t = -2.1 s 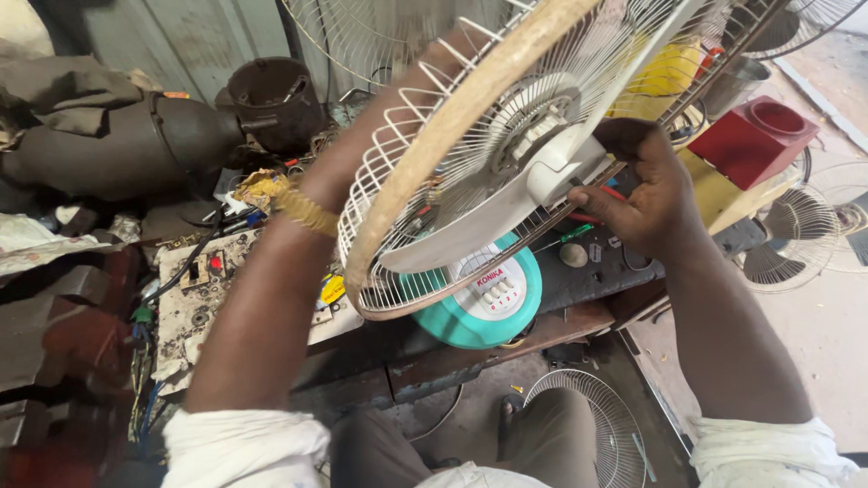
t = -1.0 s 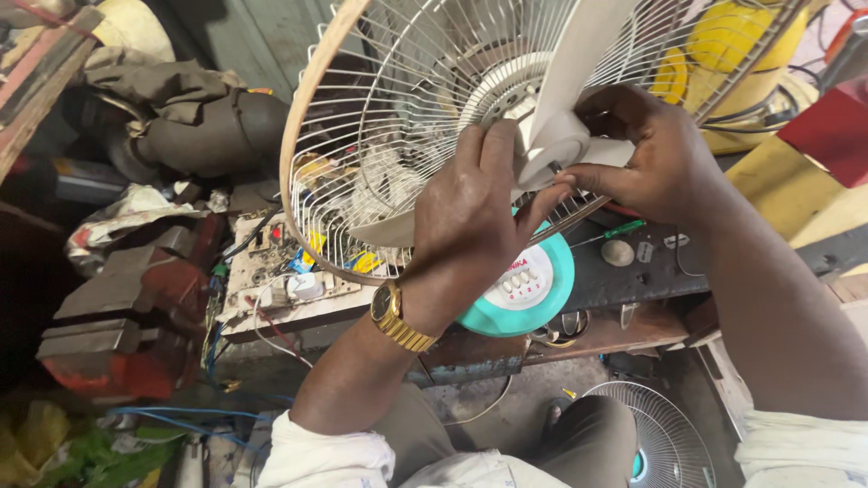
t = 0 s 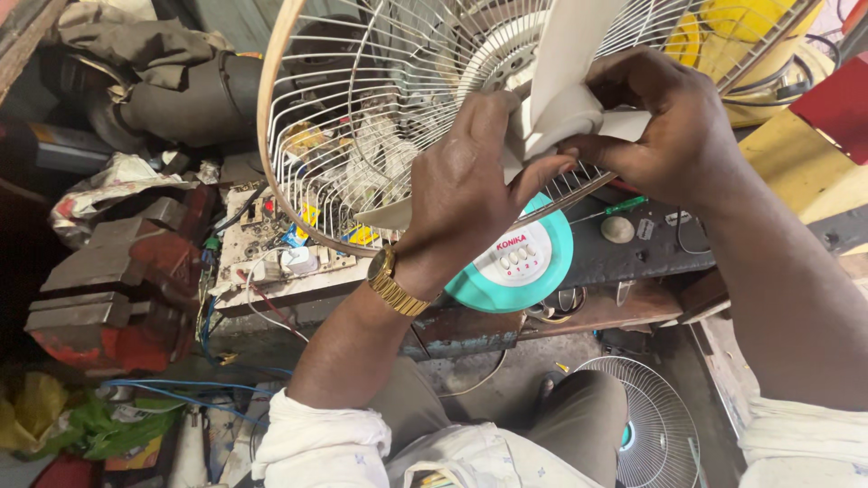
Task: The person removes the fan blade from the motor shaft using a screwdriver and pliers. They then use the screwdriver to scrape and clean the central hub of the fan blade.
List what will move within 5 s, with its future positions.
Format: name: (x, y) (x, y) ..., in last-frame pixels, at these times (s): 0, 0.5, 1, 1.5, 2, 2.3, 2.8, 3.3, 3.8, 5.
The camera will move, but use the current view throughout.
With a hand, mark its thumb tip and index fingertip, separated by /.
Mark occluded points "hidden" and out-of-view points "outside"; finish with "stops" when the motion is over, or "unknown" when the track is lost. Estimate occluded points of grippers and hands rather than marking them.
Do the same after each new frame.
white three-blade fan propeller: (562, 119) (562, 120) (552, 135) (568, 120) (643, 264) (575, 352) (506, 359) (496, 352) (512, 340) (608, 383)
green-handled screwdriver: (618, 207) (618, 207) (618, 207) (618, 207) (618, 207) (618, 207) (618, 207) (618, 207) (678, 222) (658, 444)
left hand: (573, 168)/(518, 99) (566, 167)/(514, 115) (384, 158)/(331, 101) (366, 89)/(340, 48) (388, 122)/(373, 89) (381, 285)/(366, 269) (502, 395)/(507, 356) (489, 374)/(502, 343) (506, 366)/(524, 340) (584, 414)/(603, 379)
right hand: (572, 149)/(593, 89) (567, 152)/(594, 87) (515, 189)/(616, 92) (527, 152)/(622, 77) (585, 275)/(695, 240) (543, 370)/(608, 322) (502, 381)/(545, 325) (646, 220)/(634, 193) (697, 261)/(702, 241) (657, 442)/(669, 369)

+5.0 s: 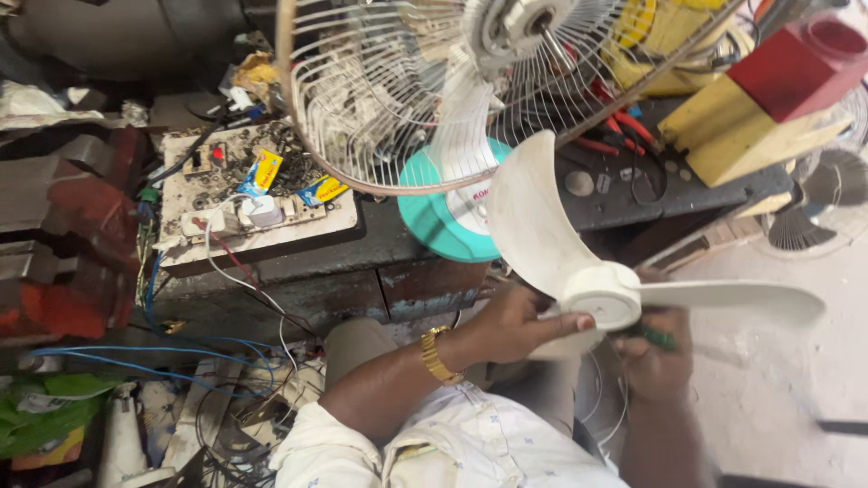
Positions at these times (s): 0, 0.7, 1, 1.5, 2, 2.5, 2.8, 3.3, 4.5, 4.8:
white three-blade fan propeller: (599, 298) (566, 233) (551, 221) (534, 228) (534, 259) (525, 265) (529, 273) (518, 281) (500, 260) (505, 251)
green-handled screwdriver: (655, 336) (725, 343) (696, 346) (641, 303) (575, 278) (550, 294) (541, 281) (779, 296) (583, 169) (583, 169)
left hand: (583, 328)/(592, 298) (563, 260)/(564, 231) (548, 250)/(542, 217) (532, 252)/(529, 247) (530, 282)/(532, 267) (524, 289)/(525, 273) (523, 293)/(523, 277) (513, 299)/(513, 278) (496, 280)/(497, 258) (502, 271)/(505, 255)
right hand: (640, 345)/(640, 284) (688, 345)/(729, 332) (645, 331)/(730, 337) (597, 298)/(648, 277) (552, 300)/(586, 276) (543, 317)/(556, 308) (542, 314)/(552, 304) (738, 293)/(769, 287) (608, 103)/(608, 91) (692, 186)/(692, 169)

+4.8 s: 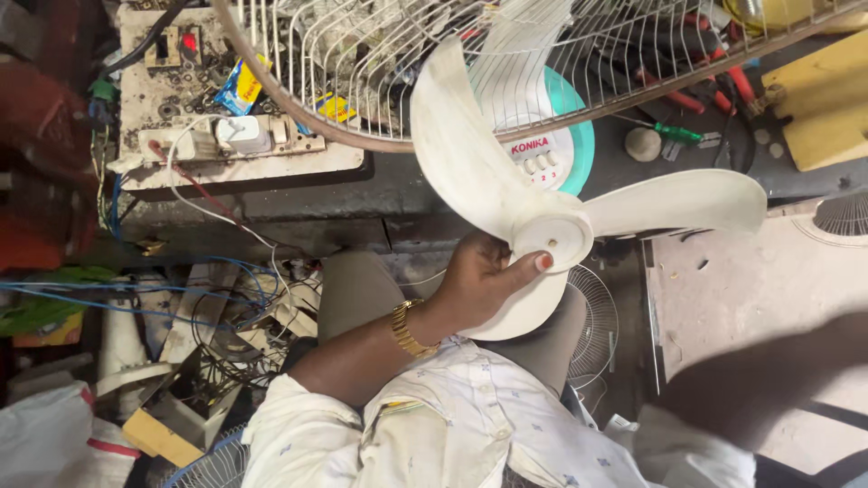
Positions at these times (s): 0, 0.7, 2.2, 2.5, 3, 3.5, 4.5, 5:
white three-blade fan propeller: (551, 236) (569, 250) (572, 246) (567, 212) (567, 209) (575, 219) (564, 225) (554, 300)
red-handled screwdriver: hidden (636, 392) (624, 418) (613, 389) (646, 384) (670, 403) (651, 371) (643, 400)
left hand: (542, 263)/(549, 239) (557, 281)/(570, 258) (562, 276)/(569, 251) (554, 245)/(555, 209) (554, 240)/(555, 199) (568, 245)/(571, 204) (562, 244)/(565, 220) (545, 314)/(549, 297)
right hand: (842, 206)/(852, 178) outside/(687, 428) (594, 452)/outside (601, 439)/outside (609, 483)/outside (632, 468)/outside (614, 390)/(686, 405) (620, 388)/(676, 379)

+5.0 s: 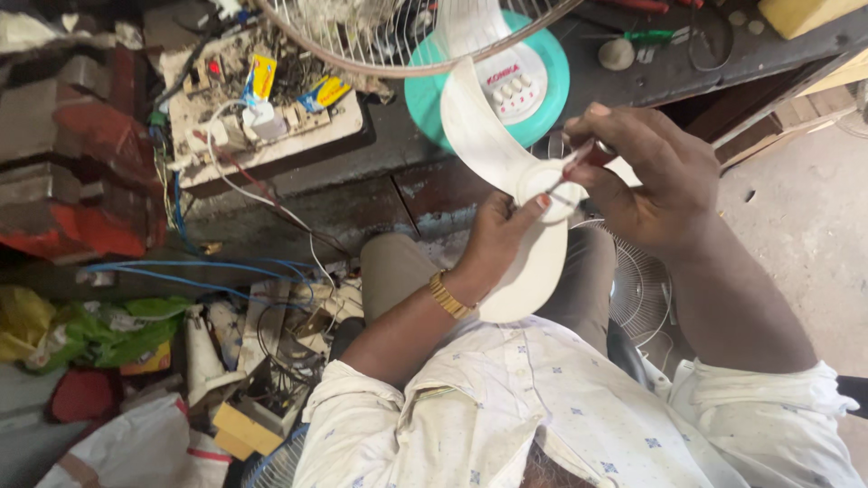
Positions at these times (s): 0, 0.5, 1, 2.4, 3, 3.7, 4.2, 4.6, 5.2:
white three-blade fan propeller: (548, 190) (480, 147) (470, 136) (466, 140) (470, 143) (474, 146) stops
red-handled screwdriver: (583, 160) (505, 140) (462, 93) (458, 89) (461, 87) (471, 104) (464, 103) (465, 105) (471, 100)
left hand: (540, 200)/(546, 193) (478, 160)/(479, 162) (470, 147)/(469, 147) (467, 149)/(468, 140) (473, 149)/(479, 149) (474, 154)/(477, 153) stops
right hand: (570, 166)/(593, 117) (502, 150)/(504, 108) (468, 109)/(466, 66) (449, 142)/(446, 80) (475, 118)/(462, 77) (476, 136)/(474, 92) (481, 141)/(472, 107) (477, 135)/(473, 109) (470, 141)/(472, 93)

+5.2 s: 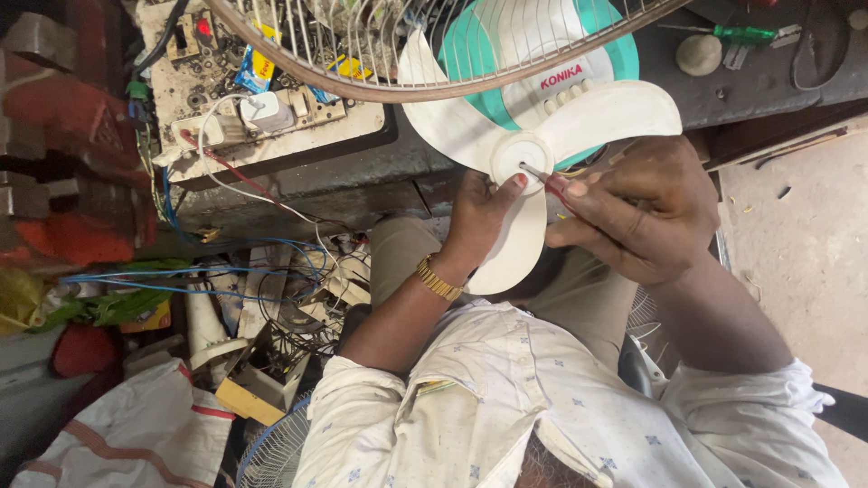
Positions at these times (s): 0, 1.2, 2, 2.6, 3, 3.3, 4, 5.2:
white three-blade fan propeller: (521, 161) (593, 250) (591, 261) (540, 216) (518, 177) (514, 148) (524, 154) (527, 154)
red-handled screwdriver: (559, 187) hidden hidden (677, 149) (775, 43) (789, 34) (601, 183) (564, 173)
left hand: (521, 179)/(519, 166) (577, 269)/(597, 235) (585, 238)/(626, 286) (526, 238)/(532, 205) (504, 189)/(513, 173) (501, 164)/(510, 152) (517, 176)/(515, 151) (520, 174)/(521, 150)
right hand: (546, 235)/(566, 187) (675, 280)/(686, 240) (651, 263)/(662, 224) (620, 207)/(620, 184) outside/(842, 1) (779, 53)/(802, 18) (599, 199)/(668, 165) (569, 197)/(582, 164)

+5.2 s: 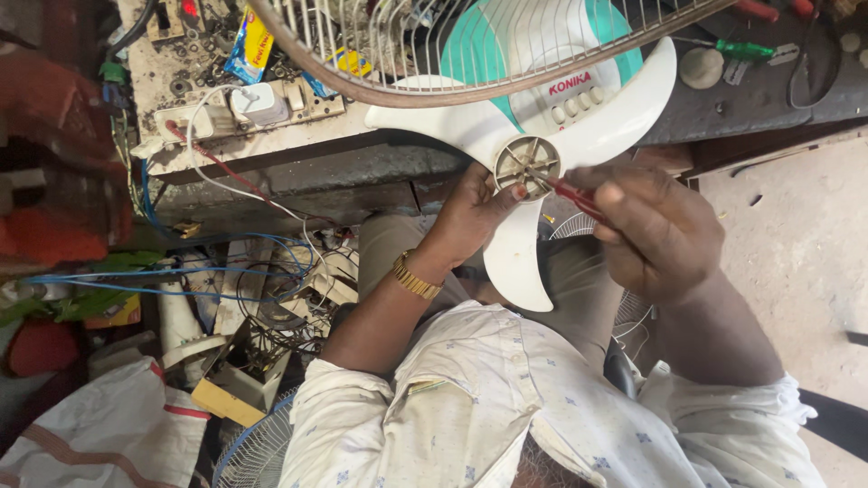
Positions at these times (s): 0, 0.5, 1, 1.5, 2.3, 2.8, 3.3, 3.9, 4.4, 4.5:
red-handled screwdriver: (578, 198) (573, 195) (574, 195) (574, 189) (561, 197) (564, 205) (570, 237) (584, 224) (595, 214) (590, 207)
right hand: (581, 221)/(598, 191) (567, 220)/(591, 195) (564, 236)/(591, 200) (566, 220)/(588, 187) (590, 235)/(606, 196) (576, 222)/(587, 192) (581, 241)/(591, 221) (552, 226)/(547, 196) (603, 206)/(624, 175) (603, 217)/(616, 187)

